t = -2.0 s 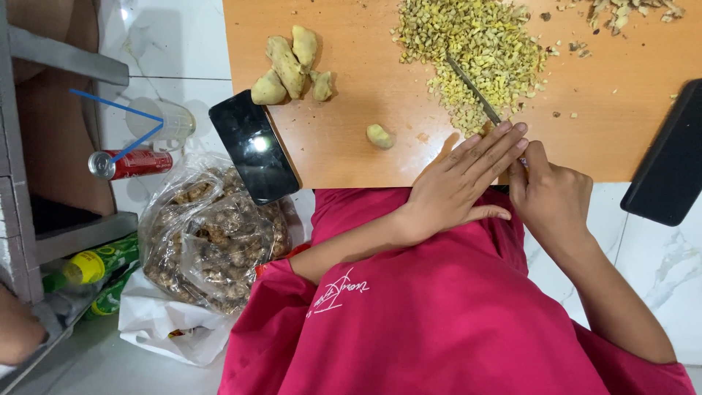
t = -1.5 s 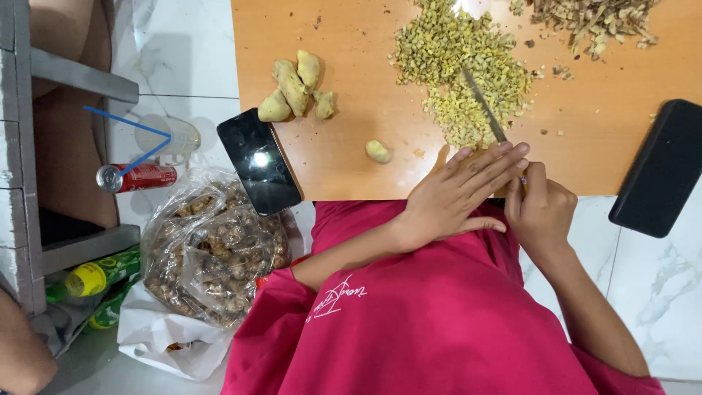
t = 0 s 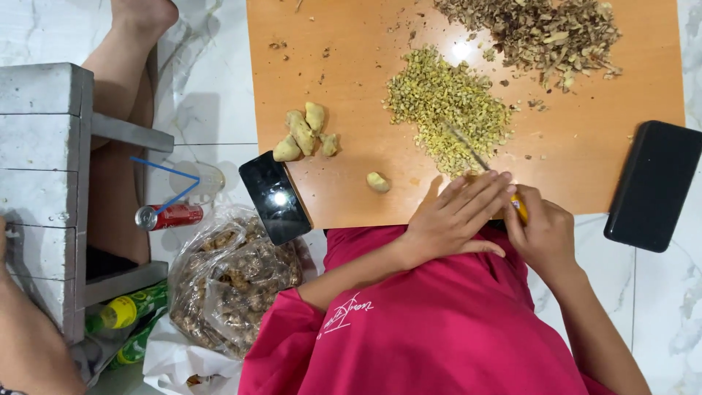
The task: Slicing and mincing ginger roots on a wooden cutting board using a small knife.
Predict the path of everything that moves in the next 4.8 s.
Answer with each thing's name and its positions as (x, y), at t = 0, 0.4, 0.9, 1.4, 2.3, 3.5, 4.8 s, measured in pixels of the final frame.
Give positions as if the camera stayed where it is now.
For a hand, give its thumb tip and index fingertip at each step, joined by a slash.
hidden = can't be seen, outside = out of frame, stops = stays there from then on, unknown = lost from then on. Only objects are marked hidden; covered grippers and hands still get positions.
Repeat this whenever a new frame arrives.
small knife with yellow handle: (486, 168) (473, 161) stops
left hand: (510, 256)/(512, 185) (506, 250)/(501, 176) (507, 248)/(505, 174) (505, 247)/(502, 175) (503, 243)/(501, 171) (503, 243)/(496, 173) (504, 242)/(494, 170)

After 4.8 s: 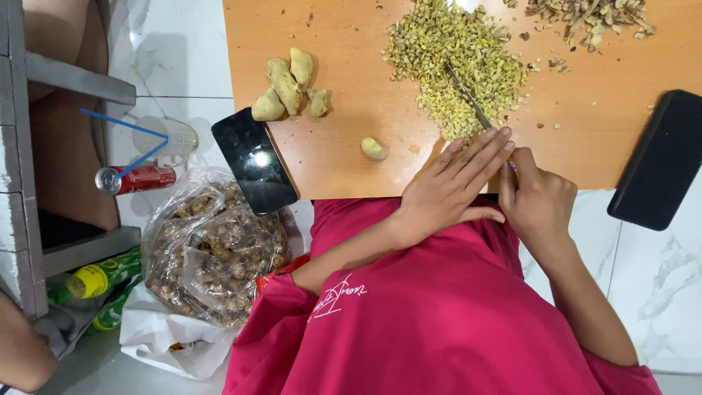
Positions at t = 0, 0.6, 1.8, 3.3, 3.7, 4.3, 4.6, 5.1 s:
small knife with yellow handle: (485, 122) (487, 120) (462, 133) (453, 140) (493, 146) (504, 167) (515, 134) (492, 147)
left hand: (510, 219)/(509, 139) (509, 217)/(509, 141) (504, 212)/(495, 140) (496, 200)/(489, 148) (281, 289)/(307, 326) (286, 203)/(277, 229) (326, 113)/(318, 120) (282, 217)/(271, 216)
right hand: (512, 162)/(518, 159) (514, 159)/(517, 157) (505, 163)/(509, 160) (499, 168)/(508, 169) (524, 167)/(533, 164) (535, 179)/(544, 166) (533, 157)/(551, 153) (522, 167)/(534, 161)

